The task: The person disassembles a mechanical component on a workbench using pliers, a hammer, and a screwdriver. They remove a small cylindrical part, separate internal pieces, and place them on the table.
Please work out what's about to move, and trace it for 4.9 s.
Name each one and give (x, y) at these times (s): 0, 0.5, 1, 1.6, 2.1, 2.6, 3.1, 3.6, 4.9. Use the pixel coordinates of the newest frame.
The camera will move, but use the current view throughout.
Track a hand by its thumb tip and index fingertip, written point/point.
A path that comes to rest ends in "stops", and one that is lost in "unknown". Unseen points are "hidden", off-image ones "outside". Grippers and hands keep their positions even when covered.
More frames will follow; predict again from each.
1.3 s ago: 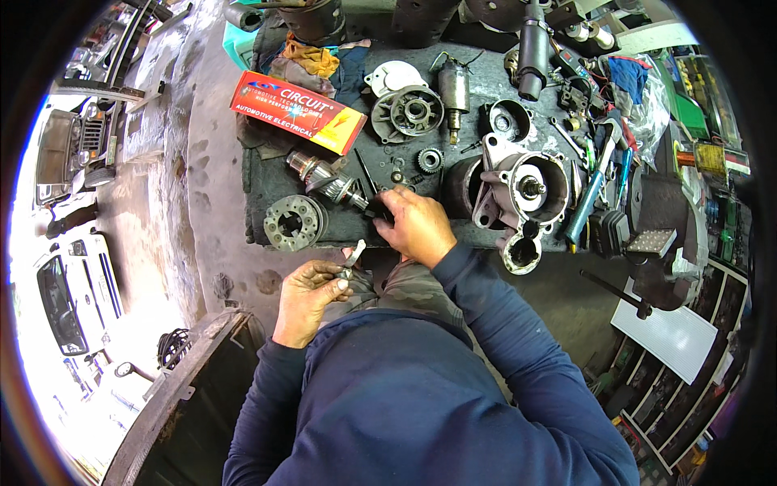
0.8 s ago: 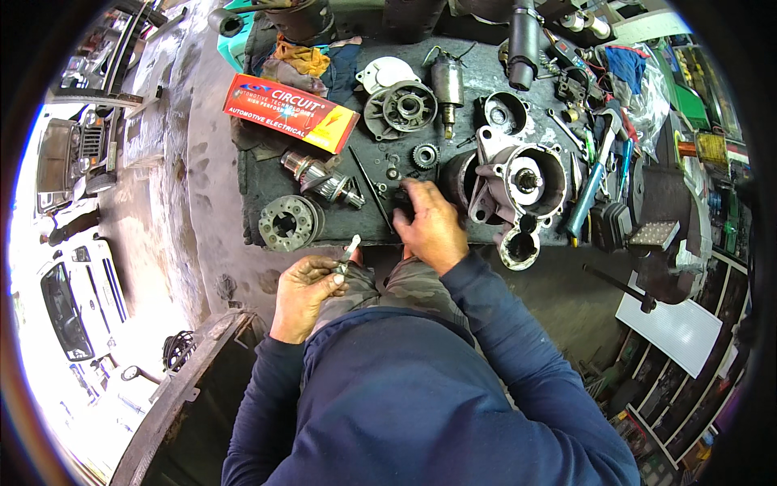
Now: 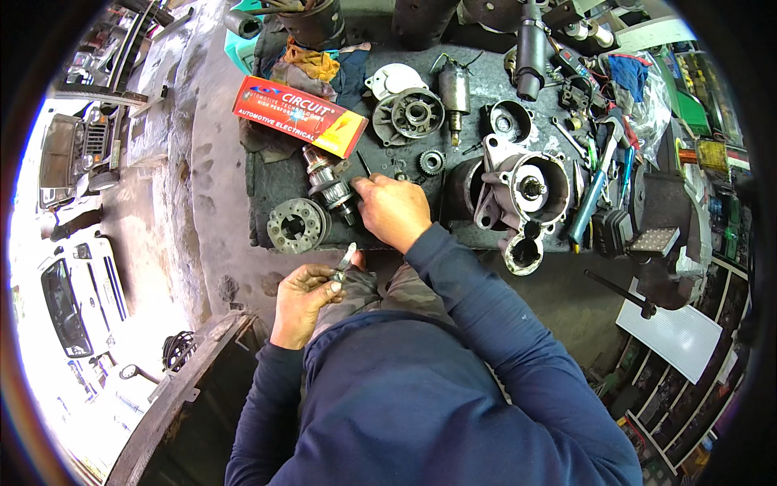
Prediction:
long black through bolt: (367, 171) (372, 171) (386, 174) (393, 193) (393, 193) (393, 193) (393, 193) (393, 193) (363, 191)
short dark screw: hidden hidden (368, 203) (368, 203) (368, 203) (368, 203) (361, 202) (431, 213) hidden
right hand: (365, 203)/(364, 191) (377, 203)/(379, 195) (397, 207)/(399, 200) (419, 229)/(423, 222) (399, 238)/(410, 226) (419, 248)/(425, 241) (375, 216)/(374, 207) (429, 227)/(434, 214) (353, 236)/(371, 226)

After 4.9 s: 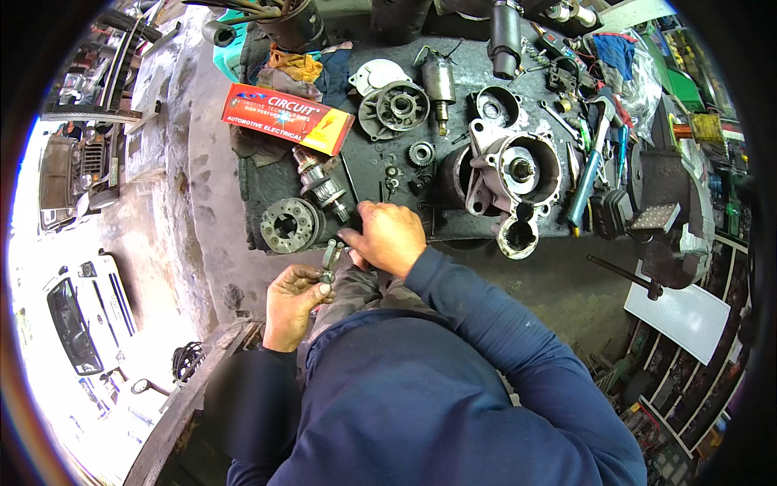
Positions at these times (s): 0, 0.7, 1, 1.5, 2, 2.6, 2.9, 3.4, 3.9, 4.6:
forked metal shift lever: (329, 262) (323, 263) (326, 263) (323, 261) (326, 259) (333, 254) (335, 259) (333, 256) (331, 232) (357, 188)
long black through bolt: (352, 186) (347, 167) (347, 167) (347, 167) (347, 167) (350, 162) (354, 163) (358, 159) (373, 190) hidden
small metal pin: hidden hidden hidden hidden hidden hidden hidden hidden (378, 184) (399, 176)
left hand: (323, 286)/(316, 274) (318, 286)/(311, 275) (321, 285)/(314, 274) (318, 283)/(312, 273) (320, 282)/(313, 270) (327, 277)/(321, 264) (330, 280)/(324, 269) (322, 275)/(318, 262) (317, 253)/(315, 235) (343, 217)/(341, 188)
right hand: (349, 233)/(366, 222) (326, 215)/(337, 212) (353, 217)/(352, 206) (357, 215)/(351, 203) (353, 195)/(345, 181) (353, 193)/(352, 187) (362, 194)/(360, 188) (359, 195)/(359, 188) (378, 184)/(373, 184) (396, 182)/(387, 186)

